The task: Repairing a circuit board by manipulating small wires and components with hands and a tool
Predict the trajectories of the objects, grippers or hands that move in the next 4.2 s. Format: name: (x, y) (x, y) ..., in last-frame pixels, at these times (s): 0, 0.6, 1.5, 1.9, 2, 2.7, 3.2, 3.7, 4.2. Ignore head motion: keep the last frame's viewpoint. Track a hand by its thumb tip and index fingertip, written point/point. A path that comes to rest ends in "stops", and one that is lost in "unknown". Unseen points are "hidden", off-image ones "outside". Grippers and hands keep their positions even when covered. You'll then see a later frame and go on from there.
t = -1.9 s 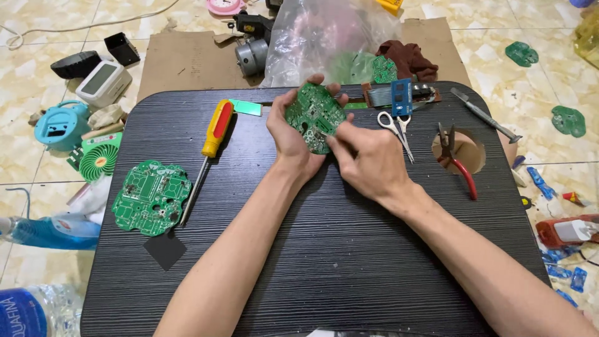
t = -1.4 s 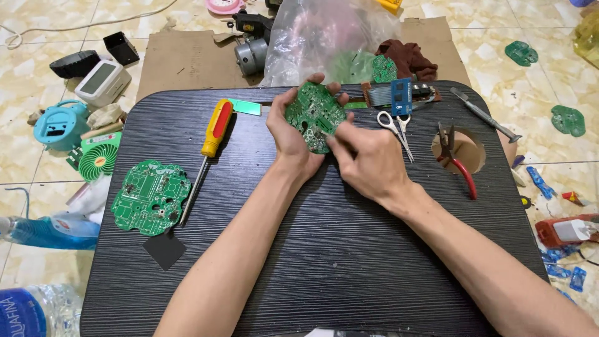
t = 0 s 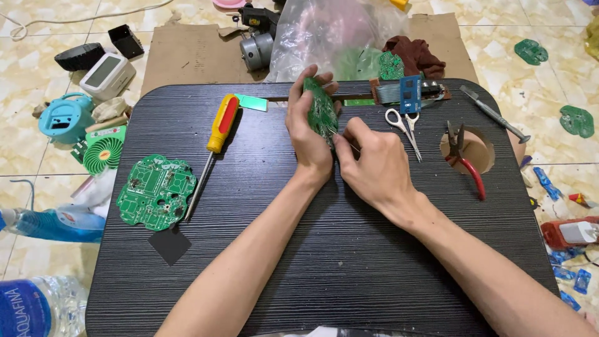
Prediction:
metal tweezers: (346, 141) (346, 146) (349, 129) (350, 129) (351, 129) (357, 127) (360, 127) (353, 131) (360, 129)
left hand: (307, 96)/(314, 68) (310, 99)/(310, 72) (289, 82)/(328, 72) (300, 81)/(337, 78) (300, 86)/(335, 78) (296, 92)/(329, 81) (295, 92)/(326, 81) (296, 91)/(327, 80) (291, 91)/(323, 78)
right hand: (338, 139)/(346, 144) (335, 134)/(338, 149) (352, 129)/(361, 139) (351, 129)/(355, 135) (351, 126)/(355, 132) (352, 121)/(354, 131) (351, 121)/(355, 127) (347, 127)/(350, 136) (349, 123)/(356, 125)

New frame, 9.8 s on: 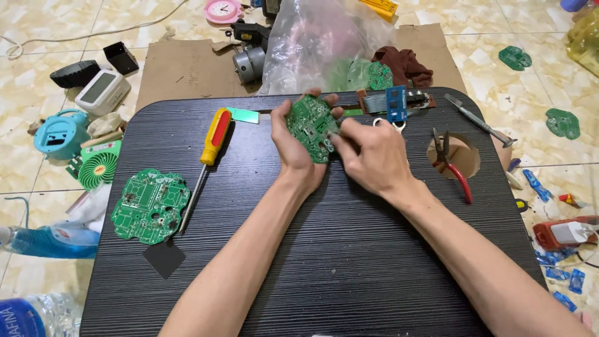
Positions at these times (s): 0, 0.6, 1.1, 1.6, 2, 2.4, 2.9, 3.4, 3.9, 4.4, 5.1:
green flower-shaped circuit board: (312, 127) (313, 124) (298, 121) (305, 122) (311, 126) stops
metal tweezers: (343, 139) (355, 134) (363, 124) (346, 123) (340, 129) (339, 130) (343, 133) (337, 131) (346, 131) (348, 132) (351, 128)
left hand: (287, 102)/(317, 92) (284, 98)/(314, 88) (265, 97)/(298, 83) (276, 97)/(309, 84) (282, 103)/(318, 91) (281, 103)/(317, 90) (287, 105)/(319, 91) (288, 108)/(319, 93) (278, 107)/(318, 94) (279, 104)/(321, 93) (283, 102)/(323, 94)
right hand: (334, 137)/(345, 145) (341, 130)/(351, 133) (358, 95)/(349, 103) (336, 122)/(333, 122) (336, 127)/(340, 129) (336, 128)/(339, 130) (332, 128)/(338, 135) (338, 128)/(340, 143) (337, 130)/(340, 141) (336, 129)/(346, 141) (339, 129)/(346, 139)

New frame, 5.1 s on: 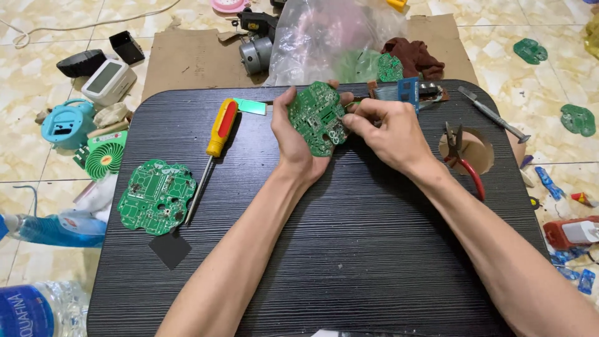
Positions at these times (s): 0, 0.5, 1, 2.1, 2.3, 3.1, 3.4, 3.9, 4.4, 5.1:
green flower-shaped circuit board: (318, 117) (315, 119) (315, 118) (315, 118) (317, 116) (316, 118) (316, 118) (316, 118) (294, 106) (298, 108)
metal tweezers: (360, 118) (352, 127) (352, 126) (352, 126) (358, 120) (353, 123) (354, 124) (362, 118) (366, 160) (369, 176)
left hand: (290, 90)/(332, 83) (288, 93)/(328, 84) (288, 90)/(328, 83) (287, 90)/(328, 84) (289, 88)/(330, 82) (288, 90)/(328, 83) (288, 90)/(330, 83) (286, 90)/(331, 82) (259, 84)/(298, 68) (264, 86)/(300, 72)
right hand: (348, 118)/(355, 129) (342, 123)/(351, 133) (339, 124)/(350, 136) (339, 123)/(351, 137) (342, 118)/(350, 129) (340, 122)/(353, 136) (340, 121)/(351, 136) (347, 115)/(355, 129) (343, 133)/(339, 156) (356, 163)/(344, 192)

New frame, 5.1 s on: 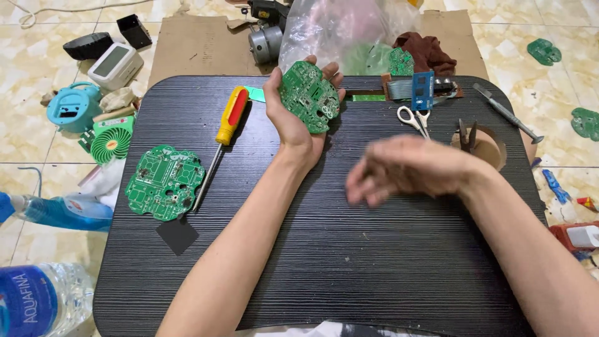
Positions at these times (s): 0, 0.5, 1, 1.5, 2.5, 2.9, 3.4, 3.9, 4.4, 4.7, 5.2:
green flower-shaped circuit board: (310, 96) (321, 96) (325, 99) (324, 99) (326, 99) (322, 100) stops
metal tweezers: (382, 168) (402, 95) (377, 111) (375, 112) (370, 109) (361, 115) (367, 110) (362, 115) (361, 115) (365, 112) (367, 112)
left hand: (276, 72)/(314, 59) (289, 66)/(332, 59) (293, 70)/(341, 62) (294, 67)/(343, 64) (293, 74)/(335, 61) (288, 75)/(331, 63) (288, 75)/(333, 61) (286, 76)/(332, 63) (285, 73)/(332, 61) stops
right hand: (369, 155)/(355, 184) (405, 62)/(392, 83) (367, 113)/(375, 119) (370, 112)/(374, 112) (367, 108)/(371, 112) (358, 117)/(367, 122) (364, 109)/(366, 113) (362, 117)/(364, 122) (359, 118)/(362, 123) (363, 112)/(364, 118) (361, 113)/(365, 115)

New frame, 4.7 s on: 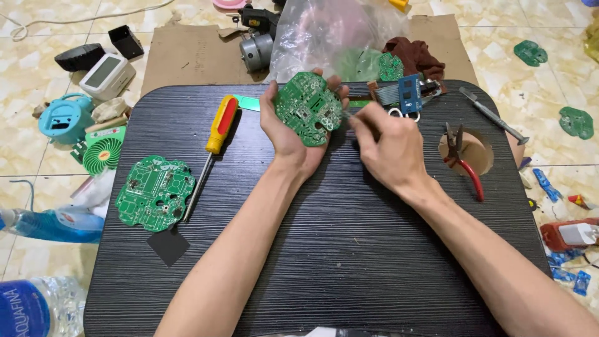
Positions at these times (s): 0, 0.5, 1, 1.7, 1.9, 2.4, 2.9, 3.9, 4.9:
metal tweezers: (355, 120) (357, 120) (366, 108) (360, 119) (359, 121) (353, 125) (352, 125) (350, 122) (360, 108)
right hand: (353, 120)/(354, 125) (350, 121)/(355, 122) (363, 107)/(367, 115) (356, 124)/(359, 123) (352, 126)/(357, 124) (351, 127)/(352, 134) (350, 128)/(358, 133) (347, 125)/(351, 132) (358, 104)/(355, 129)

